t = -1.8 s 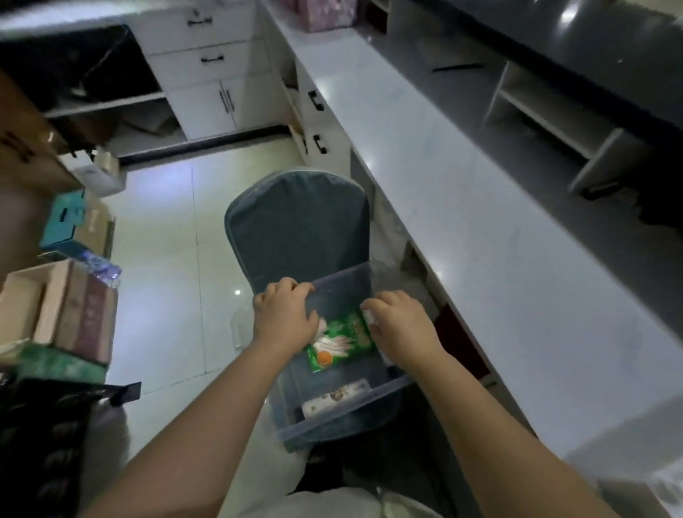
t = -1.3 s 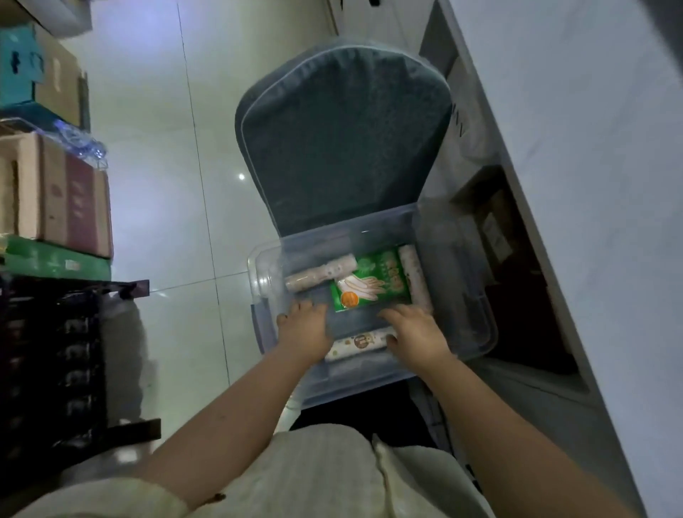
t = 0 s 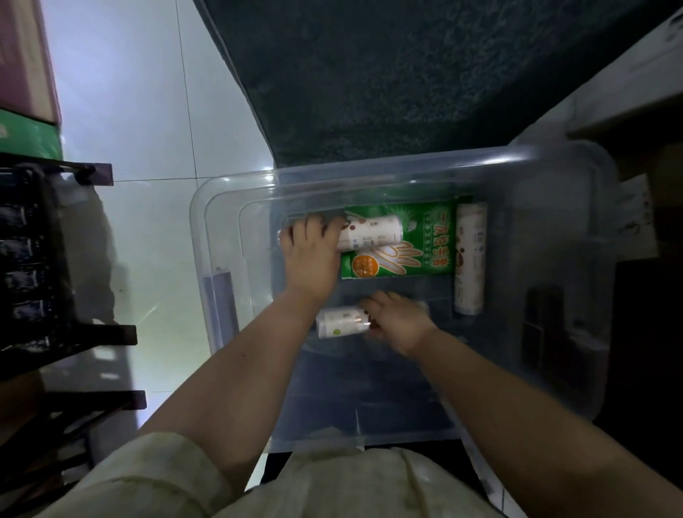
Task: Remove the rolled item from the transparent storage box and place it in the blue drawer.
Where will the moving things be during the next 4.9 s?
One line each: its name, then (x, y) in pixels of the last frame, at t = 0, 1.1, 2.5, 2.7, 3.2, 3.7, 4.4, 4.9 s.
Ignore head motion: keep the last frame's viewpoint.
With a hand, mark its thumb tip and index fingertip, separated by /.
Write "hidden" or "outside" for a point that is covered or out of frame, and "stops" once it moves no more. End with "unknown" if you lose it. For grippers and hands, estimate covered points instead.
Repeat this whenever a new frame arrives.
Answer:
white roll with printed label: (344, 234) hidden outside outside outside outside outside outside
white roll with printed label: (370, 318) outside outside outside outside outside stops
right hand: (367, 329)/(360, 300) outside outside outside outside outside outside unknown

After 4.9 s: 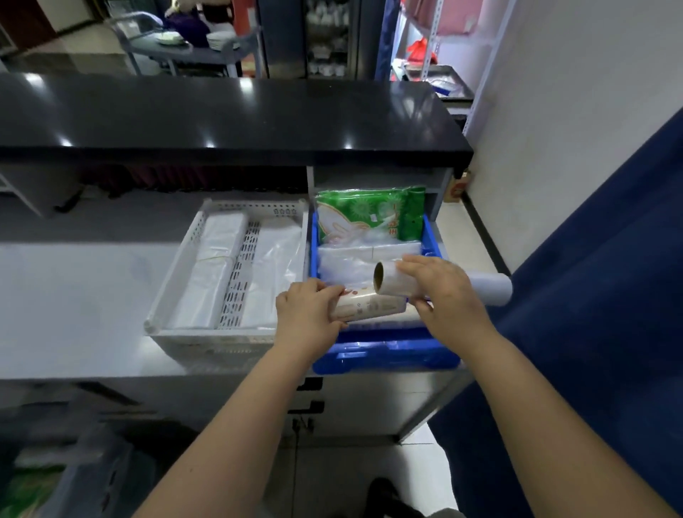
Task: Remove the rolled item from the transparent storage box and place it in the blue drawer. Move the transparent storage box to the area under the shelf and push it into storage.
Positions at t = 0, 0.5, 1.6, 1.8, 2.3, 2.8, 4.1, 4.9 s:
transparent storage box: (53, 470) (53, 470) (53, 470) (53, 470) (53, 470) (53, 470) (53, 470) outside
white roll with printed label: (354, 304) (383, 326) hidden hidden hidden hidden hidden hidden
plain white plastic film roll: (443, 284) (445, 291) (396, 314) stops
left hand: (346, 320)/(343, 283) (381, 335)/(379, 313) (277, 322)/(269, 298) (200, 373)/(187, 345) outside outside outside outside
right hand: (418, 300)/(401, 263) (420, 303)/(404, 267) (308, 320)/(293, 294) (253, 353)/(231, 327) outside outside outside outside

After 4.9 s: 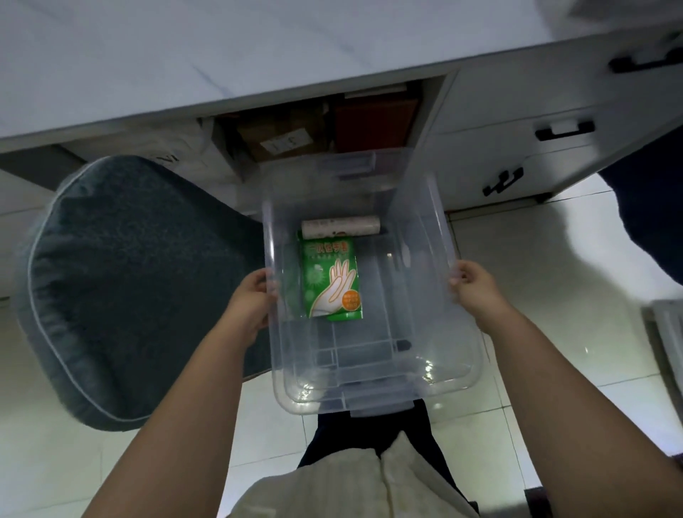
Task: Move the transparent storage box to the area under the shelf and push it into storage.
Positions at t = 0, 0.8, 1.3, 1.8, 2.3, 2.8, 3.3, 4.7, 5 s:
transparent storage box: (365, 286) outside outside outside outside outside outside outside outside
left hand: (276, 296)/(278, 273) outside outside outside outside outside outside outside outside
right hand: (452, 280)/(446, 268) outside outside outside outside outside outside outside outside

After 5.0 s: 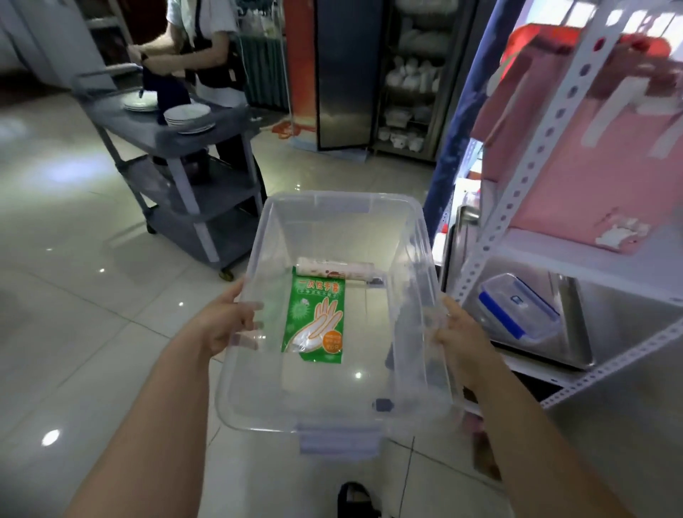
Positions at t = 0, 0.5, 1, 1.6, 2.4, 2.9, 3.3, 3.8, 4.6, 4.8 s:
transparent storage box: (339, 318) (329, 206) (348, 163) (384, 155) (382, 182) (392, 196) (396, 204) (410, 220) (423, 229) (424, 228)
left hand: (248, 324)/(254, 276) (272, 202)/(277, 177) (305, 149)/(315, 134) (351, 135)/(367, 130) (376, 154)/(395, 158) (390, 167)/(408, 175) (396, 179)/(413, 186) (409, 195)/(428, 196) (407, 198)/(406, 201) (407, 198)/(406, 201)
right hand: (428, 336)/(421, 297) (385, 216)/(390, 192) (380, 170)/(391, 153) (403, 166)/(418, 153) (372, 183)/(386, 192) (376, 198)/(387, 210) (382, 207)/(389, 218) (394, 228)/(410, 234) (412, 237)/(421, 245) (395, 234)/(398, 243)

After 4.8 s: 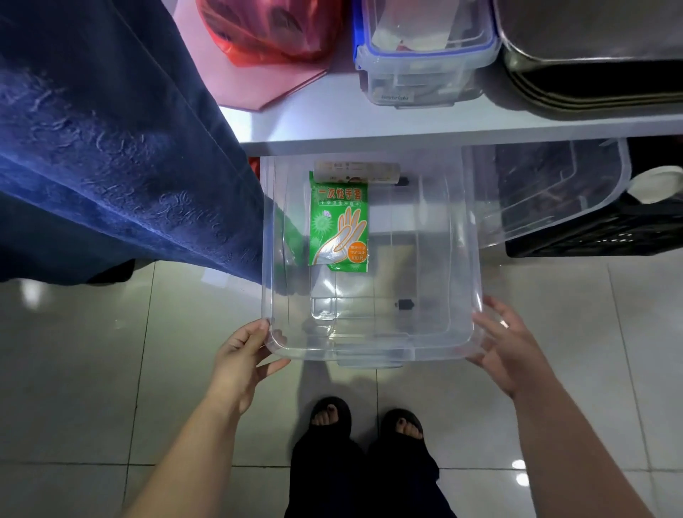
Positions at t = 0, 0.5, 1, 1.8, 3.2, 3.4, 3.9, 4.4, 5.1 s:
transparent storage box: (371, 246) (374, 227) (370, 232) stops
transparent box lid: (550, 187) (550, 187) (550, 187) (557, 184) (473, 223) (471, 230) (460, 233) (383, 232) (369, 234)
left hand: (267, 324)/(275, 324) (271, 294)/(275, 294) (419, 233)/(421, 213) (594, 180)/(572, 151) (464, 268)/(459, 220) (424, 274)/(425, 228) (377, 280)/(370, 240) (285, 304)/(281, 259) (277, 303)/(272, 288)
right hand: (468, 314)/(478, 298) (458, 297)/(474, 268) (569, 303)/(584, 294) (534, 265)/(531, 257) (510, 301)/(507, 283) (522, 314)/(531, 295) (537, 317)/(561, 284) (483, 283)/(516, 245) (461, 304)/(484, 271)

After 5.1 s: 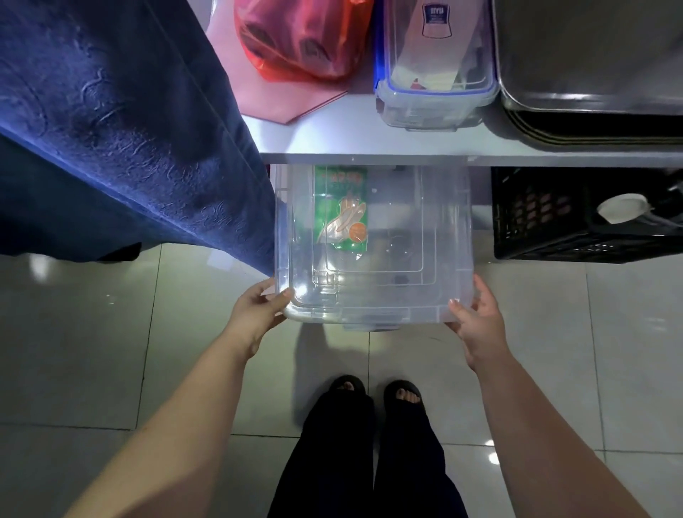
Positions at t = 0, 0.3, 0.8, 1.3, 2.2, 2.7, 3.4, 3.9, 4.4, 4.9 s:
transparent storage box: (371, 244) (371, 244) (371, 244) (371, 244) (371, 244) (371, 244) (371, 244) (376, 228) (373, 204) (372, 198)
transparent box lid: (374, 237) (377, 234) (378, 228) (375, 227) (376, 226) (375, 226) (376, 223) (376, 223) (373, 201) (372, 195)
left hand: (291, 294)/(286, 280) (285, 306)/(290, 305) (319, 302)/(298, 276) (347, 316)/(355, 293) (341, 328)/(356, 288) (364, 309)/(355, 284) (362, 306)/(357, 287) (335, 312)/(332, 282) (349, 285)/(345, 252) (348, 267)/(346, 235)
right hand: (449, 302)/(471, 274) (460, 303)/(454, 296) (438, 296)/(459, 270) (390, 319)/(387, 290) (406, 340)/(402, 307) (399, 341)/(395, 316) (390, 302)/(397, 283) (410, 301)/(413, 271) (405, 264)/(410, 239) (405, 250)/(409, 228)

